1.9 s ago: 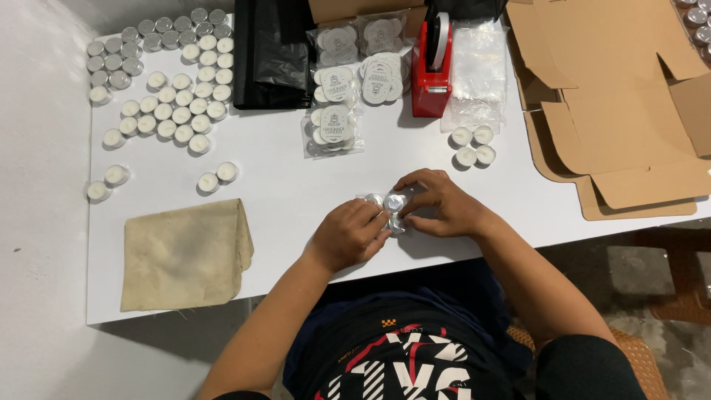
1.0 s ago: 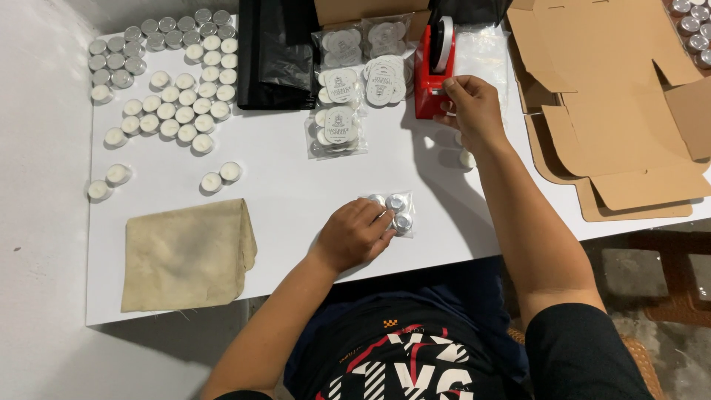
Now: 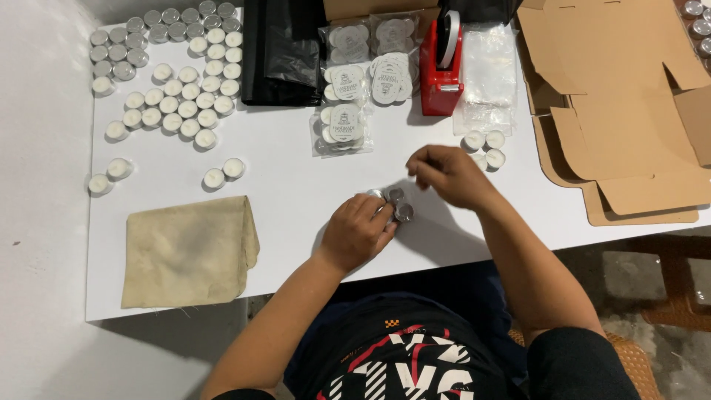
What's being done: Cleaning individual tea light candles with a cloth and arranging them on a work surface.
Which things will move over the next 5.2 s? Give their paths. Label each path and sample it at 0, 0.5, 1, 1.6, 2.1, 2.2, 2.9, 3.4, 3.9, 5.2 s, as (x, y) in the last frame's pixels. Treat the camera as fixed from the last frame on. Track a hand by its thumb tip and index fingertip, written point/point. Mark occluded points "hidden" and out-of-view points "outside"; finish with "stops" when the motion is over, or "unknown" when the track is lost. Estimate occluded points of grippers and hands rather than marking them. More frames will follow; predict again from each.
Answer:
labelled packet of tea lights: (392, 206) (385, 203) (387, 203) (391, 206) (379, 181) (364, 176) (401, 137) (391, 126) stops
left hand: (396, 223)/(391, 207) (378, 223)/(384, 213) (387, 221)/(385, 213) (394, 223)/(384, 212) (363, 203)/(341, 186) (345, 191)/(329, 181) (369, 211)/(364, 192) (371, 211)/(365, 197) stops
right hand: (413, 167)/(410, 170) (396, 200)/(401, 190) (397, 204)/(406, 190) (400, 223)/(398, 175) (384, 188)/(384, 171) (378, 177)/(376, 166) (410, 155)/(411, 148) (398, 144)/(398, 131) (503, 138)/(501, 105) (507, 98)/(506, 101)

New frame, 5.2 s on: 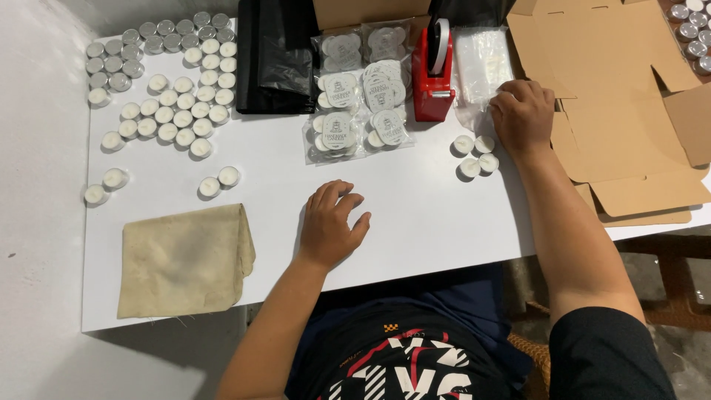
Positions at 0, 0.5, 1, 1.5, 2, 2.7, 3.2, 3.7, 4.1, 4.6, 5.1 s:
clear plastic bag: (480, 94) (487, 109) (478, 142) (383, 189) (382, 195) (370, 207) (367, 191) (372, 186) (375, 189) (381, 186) (385, 186)
white tea light candle: (470, 168) (470, 168) (470, 168) (470, 168) (470, 168) (470, 168) (470, 168) (470, 168) (470, 168) (454, 188) (397, 230)
left hand: (364, 215)/(359, 203) (364, 216)/(359, 203) (378, 219)/(363, 192) (350, 197)/(353, 195) (346, 193)/(348, 192) (335, 187)/(324, 179) (389, 225)/(374, 215) (375, 217)/(372, 218) (368, 218)/(373, 223) (380, 223)/(390, 215) (385, 227)/(393, 214)
right hand: (496, 100)/(496, 104) (499, 107)/(497, 103) (516, 116)/(514, 111) (423, 184)/(422, 166) (418, 187)/(416, 182) (403, 218)/(399, 194) (389, 213)/(391, 206) (397, 213)/(397, 205) (426, 199)/(431, 179) (454, 195)/(461, 186) (398, 238)/(397, 226)

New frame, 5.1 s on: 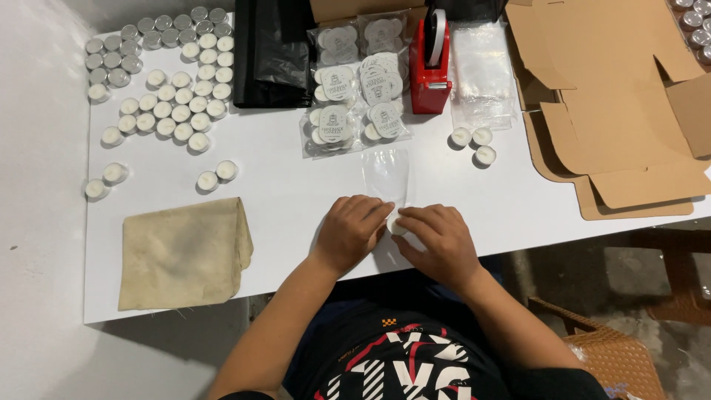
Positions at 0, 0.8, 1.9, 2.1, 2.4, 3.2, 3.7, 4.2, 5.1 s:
clear plastic bag: (384, 180) (375, 179) (375, 183) (373, 183) (372, 182) (367, 181) stops
white tea light candle: (396, 223) (401, 210) (371, 159) stops
white tea light candle: (485, 154) (485, 154) (483, 155) (456, 181) (394, 221) (352, 169) stops
white tea light candle: (461, 137) (461, 137) (461, 137) (461, 137) (461, 137) (461, 137) (460, 137) (399, 226) (361, 182)
left hand: (384, 221)/(392, 208) (383, 216)/(391, 213) (381, 212)/(382, 213) stops
right hand: (397, 232)/(396, 220) (404, 221)/(406, 208) (480, 171)/(484, 151) (453, 187)/(453, 179) (391, 230)/(400, 220) (400, 228)/(388, 216) (459, 166)/(460, 141) (400, 231)/(401, 223) (402, 227)/(395, 216)

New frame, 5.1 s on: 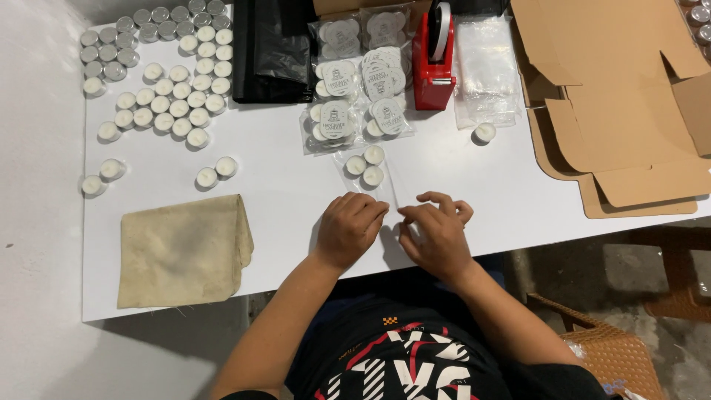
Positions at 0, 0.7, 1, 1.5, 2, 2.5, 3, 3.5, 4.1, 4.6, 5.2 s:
white tea light candle: (484, 132) (428, 199) (394, 207) (388, 177) (381, 174) stops
round printed paper label: hidden hidden hidden hidden hidden hidden (382, 74) (373, 68) (393, 89) (396, 228) (381, 189)
right hand: (404, 224)/(398, 213) (422, 210)/(424, 196) (396, 216)/(398, 213) (396, 224)/(390, 210) (395, 232)/(396, 219) (408, 213)/(415, 214) (394, 116)/(390, 103) (395, 73)/(386, 55) (397, 95)/(401, 62) (405, 239)/(402, 231) (392, 217)/(395, 213)

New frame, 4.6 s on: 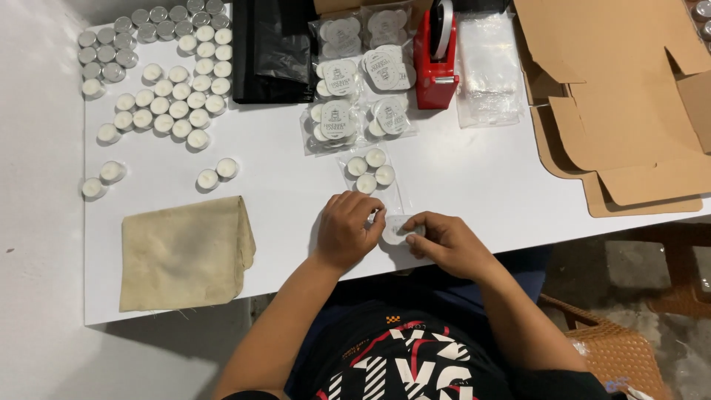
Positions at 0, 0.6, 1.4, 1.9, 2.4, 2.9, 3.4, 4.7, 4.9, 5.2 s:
clear plastic bag: (372, 179) (370, 179) (366, 178) (369, 178) (371, 182) (382, 187) (374, 204) (380, 212) stops
round printed paper label: (400, 230) (384, 190) (372, 172) (374, 170) (376, 171) (382, 177) hidden hidden hidden hidden
left hand: (380, 210)/(380, 212) (383, 210)/(380, 211) (382, 212)/(384, 213) (383, 213)/(386, 215) (362, 218)/(374, 198) (370, 200)/(373, 200) (349, 179)/(352, 179) (353, 197)/(356, 195) (364, 203)/(360, 189) (361, 203)/(362, 198)
right hand: (408, 241)/(405, 232) (395, 218)/(398, 214) (401, 191)/(392, 184) (397, 192)/(399, 187) (421, 201)/(405, 182) (409, 186)/(404, 188) (394, 187)/(390, 181) (406, 189)/(398, 183) (404, 192)/(397, 184) (402, 196)/(395, 186)

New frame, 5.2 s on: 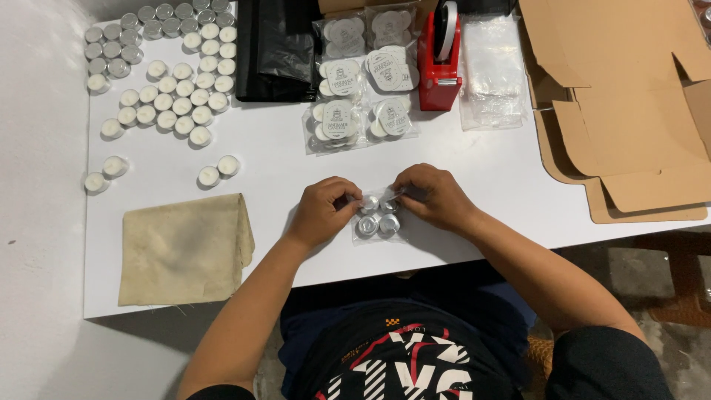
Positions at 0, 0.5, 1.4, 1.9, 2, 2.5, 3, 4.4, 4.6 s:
left hand: (359, 203)/(361, 198) (352, 212)/(351, 212) (382, 242)/(371, 218) (381, 236)/(377, 213) (380, 235)/(378, 213) (379, 237)/(379, 216) (375, 235)/(378, 217) (375, 228)/(373, 210) (376, 224)/(371, 209)
right hand: (401, 197)/(394, 186) (401, 210)/(396, 209) (399, 217)/(398, 215) (398, 211)/(398, 211) (397, 211)/(398, 214) (404, 209)/(399, 200) (448, 66)/(441, 82) (430, 116)/(432, 118) (388, 189)/(388, 188)

